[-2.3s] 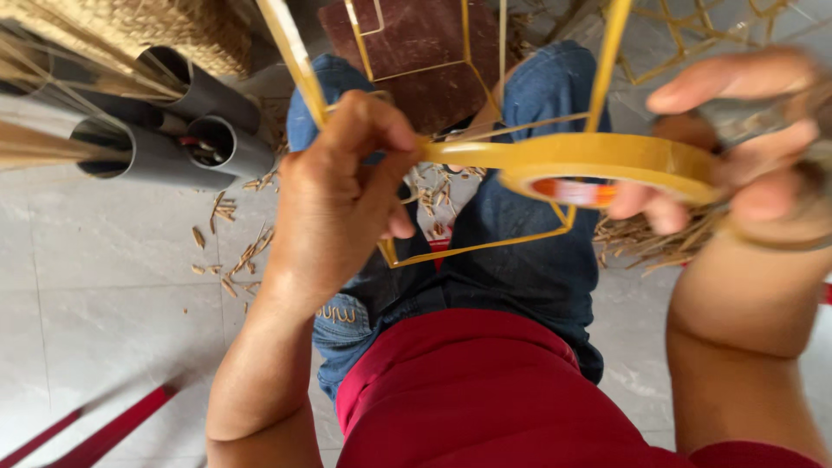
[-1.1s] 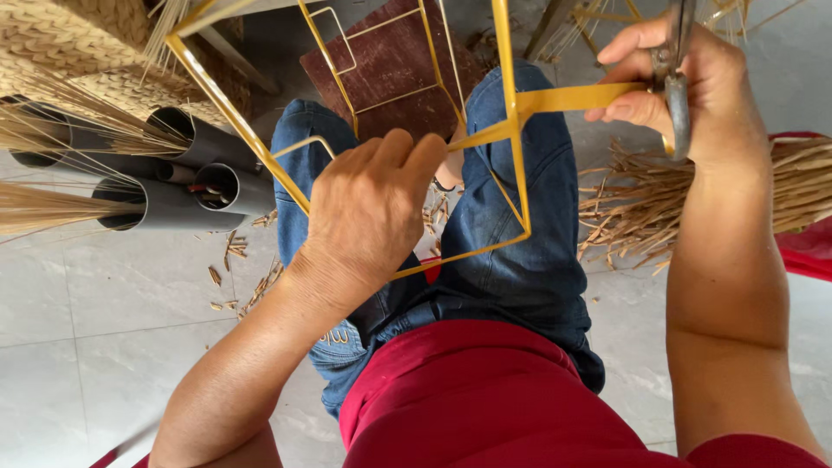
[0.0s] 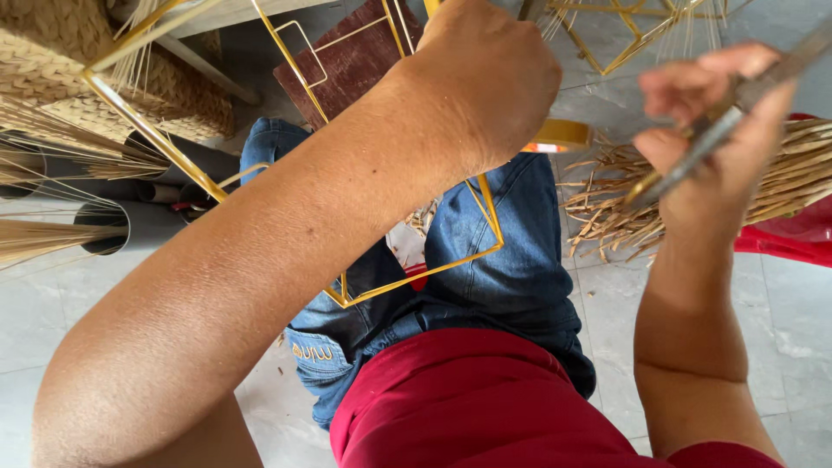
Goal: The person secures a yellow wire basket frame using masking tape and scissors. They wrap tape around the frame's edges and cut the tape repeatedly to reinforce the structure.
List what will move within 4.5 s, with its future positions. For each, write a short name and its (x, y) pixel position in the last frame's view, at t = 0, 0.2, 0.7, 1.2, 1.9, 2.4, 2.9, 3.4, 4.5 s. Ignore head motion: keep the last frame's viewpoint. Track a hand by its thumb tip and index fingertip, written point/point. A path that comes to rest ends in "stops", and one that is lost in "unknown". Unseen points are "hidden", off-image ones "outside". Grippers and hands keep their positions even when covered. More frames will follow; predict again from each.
yellow tape roll: (543, 134) (579, 86) (586, 98) (389, 129) (126, 170) (285, 276) (401, 223) (406, 198) (543, 114)
metal scissors: (734, 107) (618, 270) (527, 203) (625, 114) (500, 181) (626, 205) (543, 209) (540, 166) (635, 78)
yellow wire basket frame: (331, 130) (331, 130) (331, 130) (331, 130) (364, 119) (335, 134) (335, 134) (344, 115) (351, 95)
left hand: (497, 120)/(502, 114) (517, 101)/(555, 81) (512, 107)/(546, 84) unknown
right hand: (632, 137)/(703, 81) (580, 321)/(576, 254) (523, 262)/(509, 232) (533, 140)/(552, 120) (467, 173)/(478, 165) (532, 205)/(559, 140) (492, 255)/(481, 191) (488, 213)/(475, 149) (568, 131)/(577, 77)

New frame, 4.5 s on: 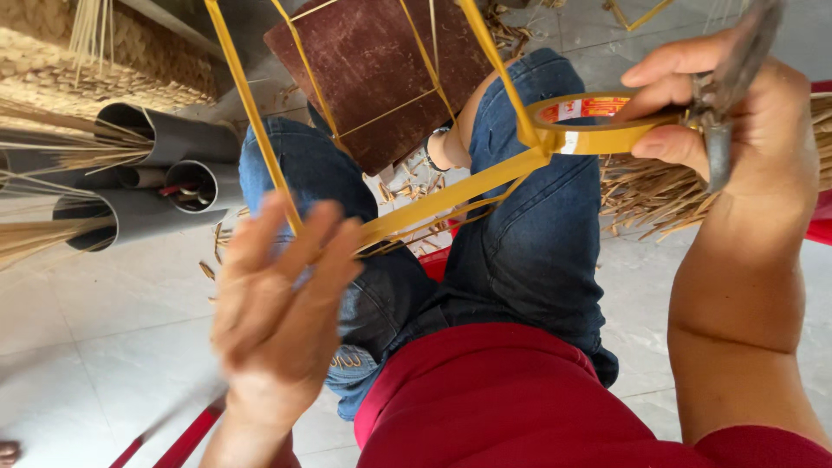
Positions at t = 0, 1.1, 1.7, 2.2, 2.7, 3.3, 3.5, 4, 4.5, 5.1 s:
yellow tape roll: (602, 124) (594, 131) (626, 113) (659, 118) (382, 37) outside outside outside outside (211, 157)
metal scissors: (728, 91) (716, 141) (638, 285) (551, 216) (599, 185) (605, 115) (609, 148) (549, 246) (800, 98) (729, 124)
yellow wire basket frame: (383, 117) (361, 116) (366, 122) (366, 122) (379, 122) (361, 100) (359, 97) (375, 99) (385, 21) (369, 79)
left hand: (347, 255)/(343, 222) (544, 167)/(511, 140) (560, 149)/(587, 122) (568, 138)/(602, 112) outside outside outside outside (127, 28)/outside (257, 194)/(242, 165)
right hand: (634, 149)/(648, 79) (608, 166)/(661, 91) (597, 330)/(590, 252) (523, 262)/(525, 225) (543, 157)/(586, 145) (527, 150)/(531, 119) (528, 182)/(535, 156) (517, 246)/(523, 240) (705, 96)/(724, 51) (599, 138)/(640, 113)

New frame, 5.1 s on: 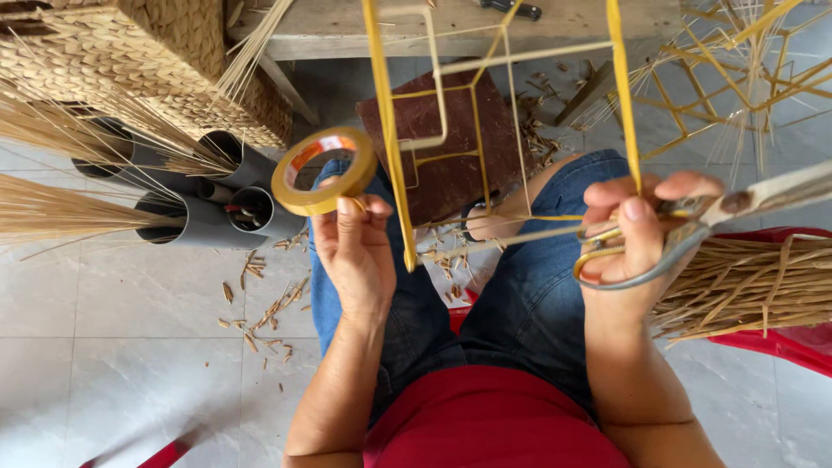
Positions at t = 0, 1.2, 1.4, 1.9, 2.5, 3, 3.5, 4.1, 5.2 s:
yellow tape roll: (325, 170) (296, 277) (318, 342) (528, 378) (524, 335) (673, 290) (660, 241) (627, 231) (626, 230)
metal scissors: (728, 205) (658, 271) (749, 335) (676, 398) (663, 344) (785, 334) (728, 289) (703, 263) (692, 276)
yellow wire basket frame: (494, 124) (482, 211) (488, 232) (488, 232) (488, 250) (486, 241) (500, 242) (491, 238) (470, 210)
left hand: (350, 205)/(343, 182) (339, 312)/(319, 279) (362, 416)/(349, 375) (409, 357)/(402, 351) (422, 305)/(410, 308) (404, 312)/(378, 308) (410, 318)/(400, 308) (469, 304)/(485, 270) (583, 274)/(568, 273)
right hand: (631, 203)/(662, 192) (588, 259)/(613, 252) (672, 287)/(693, 267) (611, 415)/(608, 355) (597, 360)/(602, 306) (697, 340)/(676, 295) (653, 283)/(700, 251) (639, 265)/(677, 229) (632, 270)/(670, 232)

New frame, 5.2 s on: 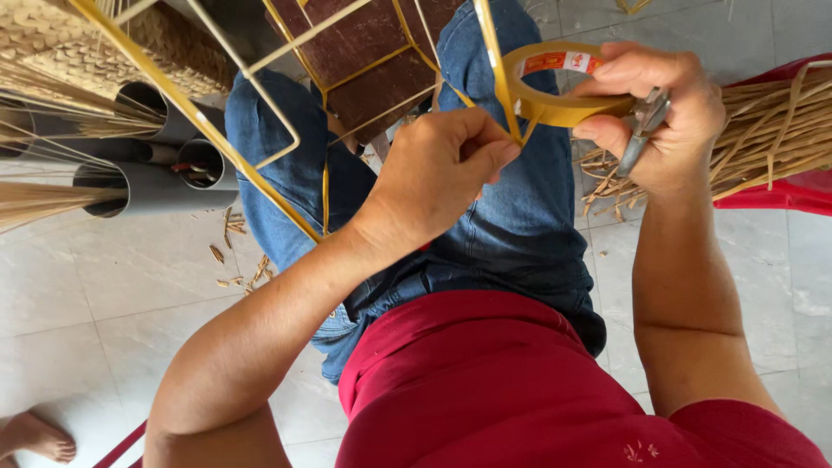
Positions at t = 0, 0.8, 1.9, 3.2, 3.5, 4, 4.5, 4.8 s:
yellow tape roll: (567, 85) (617, 85) hidden (513, 228) (448, 196) (453, 179) (625, 85) (578, 66)
metal scissors: (647, 124) (791, 140) (683, 157) (691, 220) (624, 208) (611, 172) (765, 62) (684, 39)
yellow wire basket frame: (345, 91) (347, 67) (347, 67) (347, 67) (347, 67) (361, 130) (354, 112) (356, 110)
left hand: (516, 148)/(502, 152) (566, 88)/(591, 80) unknown
right hand: (577, 133)/(619, 74) (652, 169)/(718, 107) (581, 150)/(601, 140) (588, 269)/(604, 177) (541, 240)/(550, 153) (556, 237)/(537, 132) (658, 115)/(685, 26) (604, 88)/(625, 6)

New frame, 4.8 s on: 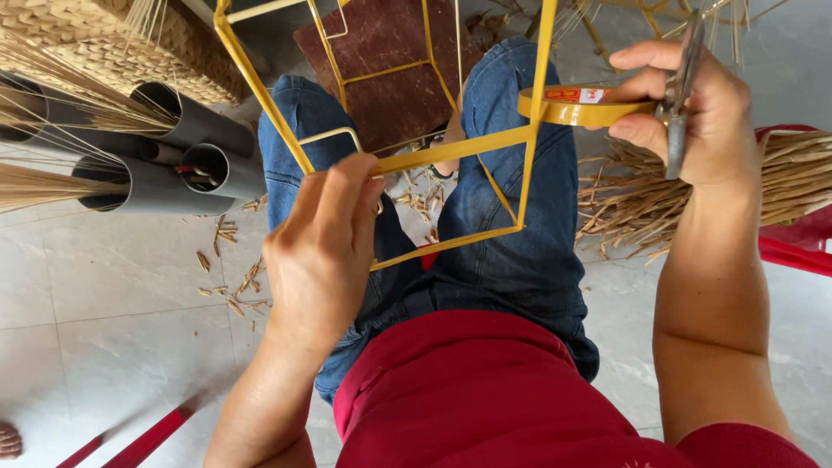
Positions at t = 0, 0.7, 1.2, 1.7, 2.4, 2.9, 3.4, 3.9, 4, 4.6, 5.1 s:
yellow tape roll: (588, 105) (581, 111) (589, 120) (591, 105) (613, 121) (388, 97) outside (166, 112) (186, 121) (433, 177) (424, 124)
metal scissors: (680, 91) (673, 96) (700, 109) (750, 129) (557, 210) (651, 152) (576, 157) (540, 145) (591, 129) (592, 154) (560, 109)
yellow wire basket frame: (403, 117) (399, 109) (388, 96) (385, 104) (385, 104) (385, 104) (397, 108) (402, 82) (405, 70) (405, 70) (396, 58)
left hand: (370, 178)/(363, 161) (454, 168)/(470, 132) (512, 145)/(494, 133) (551, 103)/(555, 99) (566, 89)/(573, 80) outside (105, 165)/(60, 142) (232, 212)/(200, 193) (242, 236)/(207, 199) (335, 192)/(325, 126) (312, 119)/(286, 103)
right hand: (610, 127)/(631, 59) (602, 124)/(627, 60) (619, 127)/(653, 69) (645, 153)/(719, 98) (531, 246)/(531, 219) (566, 148)/(600, 136) (507, 161)/(528, 115) (498, 154)/(505, 135) (529, 136)/(542, 114) (526, 219)/(506, 124) (498, 147)/(496, 86)

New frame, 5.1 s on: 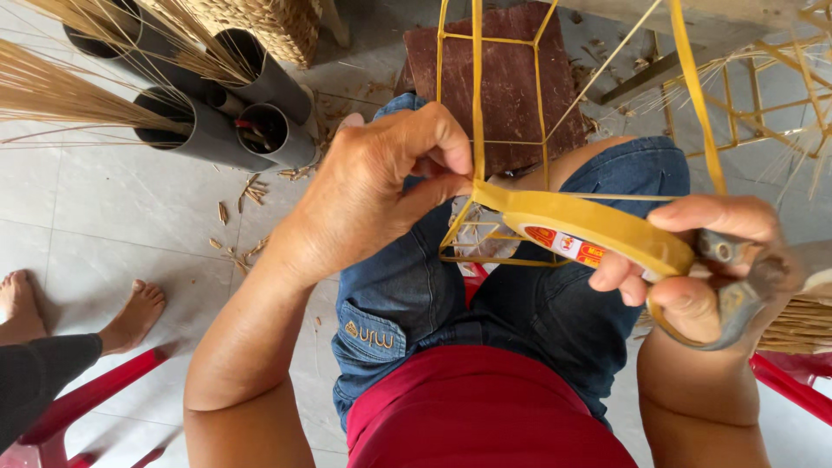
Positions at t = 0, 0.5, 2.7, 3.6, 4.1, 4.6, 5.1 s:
yellow tape roll: (595, 234) (679, 259) (739, 184) (785, 206) outside (577, 18) outside
metal scissors: (754, 279) outside hidden (622, 302) (653, 250) (726, 192) (722, 202)
yellow wire basket frame: (559, 137) (554, 143) (578, 100) (578, 100) (578, 100) (569, 129) (540, 137)
left hand: (469, 179)/(457, 161) (467, 195)/(481, 175) (709, 194)/(715, 169) (687, 213)/(731, 187) (750, 156)/(776, 122) outside outside
right hand: (669, 286)/(674, 217) (786, 344)/(740, 251) (725, 208)/(777, 171) (595, 336)/(590, 294) (619, 266)/(614, 250) (654, 181)/(677, 182) (648, 224)/(663, 165)

